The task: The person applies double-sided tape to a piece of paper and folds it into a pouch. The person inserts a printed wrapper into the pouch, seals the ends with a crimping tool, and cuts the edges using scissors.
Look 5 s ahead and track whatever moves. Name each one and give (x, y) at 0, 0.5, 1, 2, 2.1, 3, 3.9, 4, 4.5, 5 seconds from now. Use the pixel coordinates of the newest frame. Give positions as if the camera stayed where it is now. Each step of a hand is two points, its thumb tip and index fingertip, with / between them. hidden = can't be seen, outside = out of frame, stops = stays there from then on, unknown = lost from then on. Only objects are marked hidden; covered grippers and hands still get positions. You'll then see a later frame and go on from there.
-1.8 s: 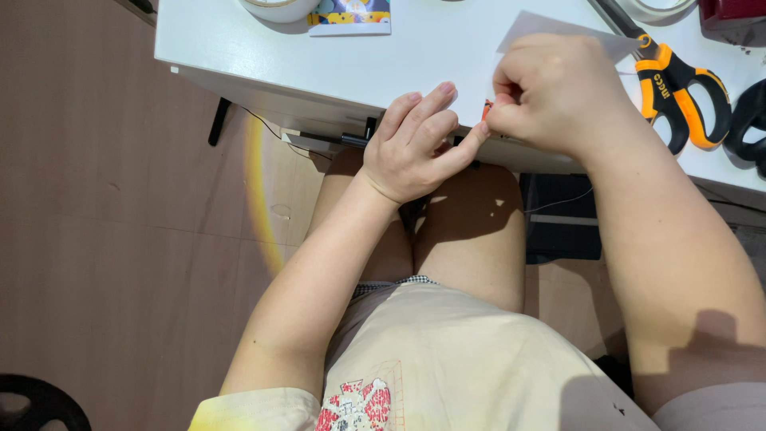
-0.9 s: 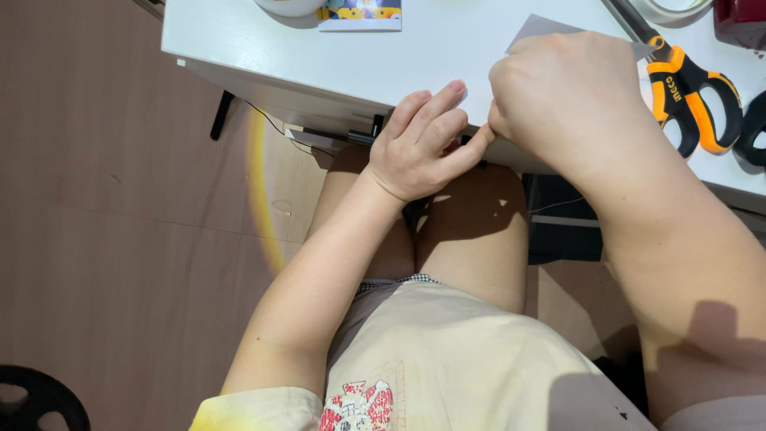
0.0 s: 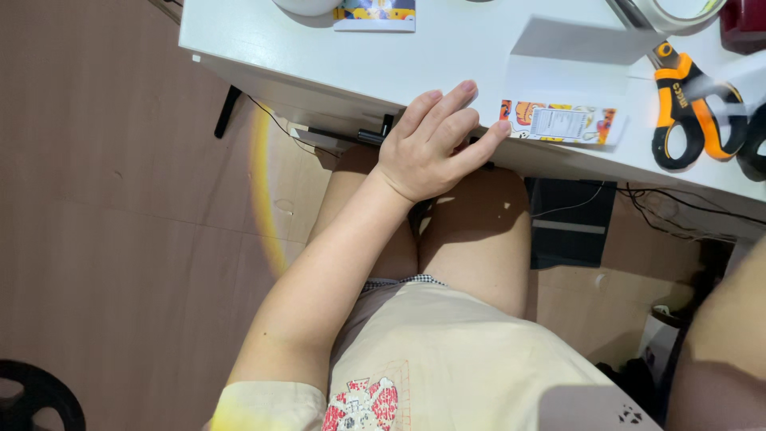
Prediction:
orange and white Trick or Treat paper pouch: (567, 91) (568, 89) (541, 105) (545, 105) (544, 104) stops
white tape backing strip: (697, 88) outside hidden hidden hidden hidden hidden hidden hidden hidden
left hand: (475, 128)/(505, 124) (493, 112)/(501, 104) (524, 125)/(515, 85) (531, 133)/(523, 65) (530, 135)/(524, 64) (532, 134)/(528, 63) (532, 129)/(527, 61) (532, 128)/(527, 61) (534, 128)/(528, 59) (524, 131)/(531, 56)

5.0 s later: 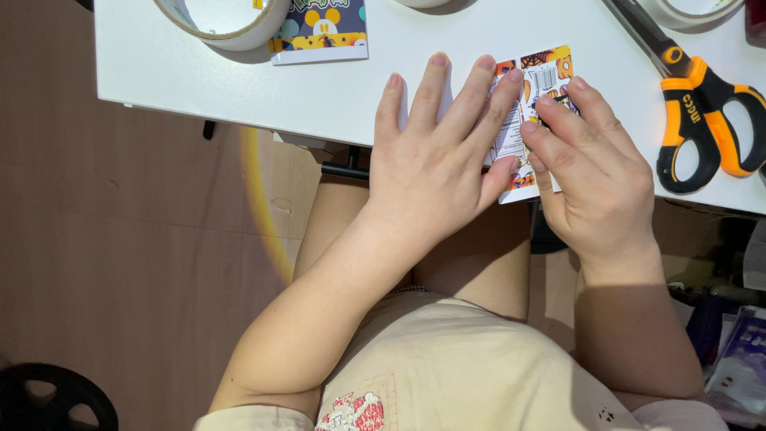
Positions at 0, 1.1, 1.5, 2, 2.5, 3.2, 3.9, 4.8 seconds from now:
orange and white Trick or Treat paper pouch: (525, 122) (531, 124) (531, 123) (531, 123) (530, 122) (529, 123) (532, 124) (543, 88)
left hand: (510, 155)/(513, 72) (513, 152)/(516, 64) (514, 154)/(516, 64) (515, 155)/(515, 64) (517, 153)/(515, 64) (516, 156)/(517, 64) (501, 148)/(512, 58) (538, 129)/(552, 50)
right hand: (537, 149)/(526, 128) (560, 178)/(543, 166) (557, 185)/(542, 168) (555, 190)/(543, 165) (551, 193)/(537, 167) (550, 213)/(536, 170) (541, 246)/(526, 182) (560, 90)/(571, 13)

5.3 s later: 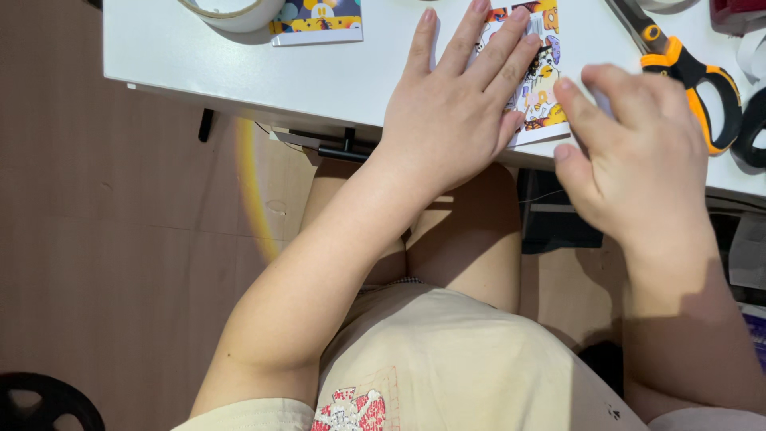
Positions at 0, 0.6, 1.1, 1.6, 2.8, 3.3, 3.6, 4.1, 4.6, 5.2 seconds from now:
orange and white Trick or Treat paper pouch: (528, 74) (524, 71) (525, 73) (529, 68) (545, 132) (499, 154) (420, 130) (175, 74) outside outside
maroon paper crimping tool: (740, 13) (740, 13) (740, 13) (740, 13) (740, 13) (623, 55) (567, 75) (489, 103) (510, 71) (531, 88)
left hand: (520, 116)/(535, 35) (498, 106)/(522, 33) (483, 47)/outside (491, 54)/outside (546, 195)/(555, 169) (498, 203)/(501, 181) (422, 181)/(415, 137) (208, 143)/(143, 69) (394, 37)/outside (521, 14)/outside
right hand: (564, 138)/(561, 86) (560, 178)/(564, 122) (564, 159)/(568, 109) (484, 166)/(485, 135) (659, 120)/(650, 131) unknown

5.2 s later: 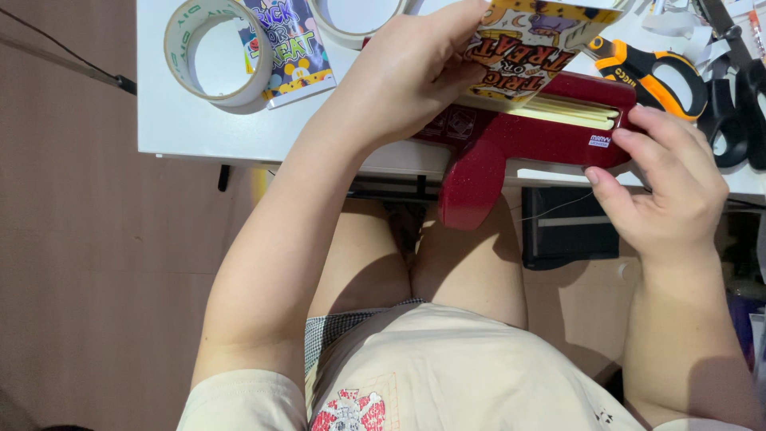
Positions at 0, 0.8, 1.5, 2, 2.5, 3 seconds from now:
orange and white Trick or Treat paper pouch: (530, 50) (531, 54) (534, 59) (529, 63) (526, 66) (535, 81)
maroon paper crimping tool: (509, 117) (501, 131) (499, 136) (500, 136) (500, 141) (496, 155)
left hand: (470, 71)/(479, 42) (470, 71)/(459, 53) (473, 72)/(472, 50) (469, 77)/(473, 42) (454, 42)/(434, 59) (449, 33)/(430, 54)
right hand: (592, 161)/(621, 132) (585, 182)/(619, 154) (595, 177)/(623, 156) (597, 199)/(624, 161) (580, 212)/(632, 157) (581, 239)/(629, 192)

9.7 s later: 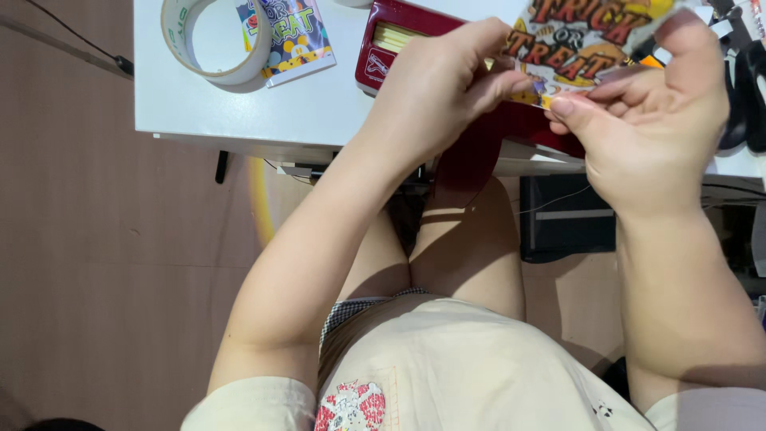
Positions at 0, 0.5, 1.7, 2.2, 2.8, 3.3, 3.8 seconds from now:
orange and white Trick or Treat paper pouch: (580, 42) (558, 32) (559, 46) (556, 43) (558, 56) (553, 66) (554, 64)
maroon paper crimping tool: (497, 114) (497, 114) (497, 114) (497, 114) (500, 120) (504, 133) (506, 133)
left hand: (523, 80)/(494, 67) outside (513, 52)/(488, 36) (506, 59)/(493, 28) (513, 70)/(493, 38) (477, 31)/(460, 41) (467, 29)/(455, 47)
right hand: (550, 93)/(638, 14) (555, 64)/(577, 23) (543, 78)/(560, 65) (586, 162)/(650, 90) (579, 198)/(615, 157) (571, 224)/(618, 169) (597, 207)/(617, 185)

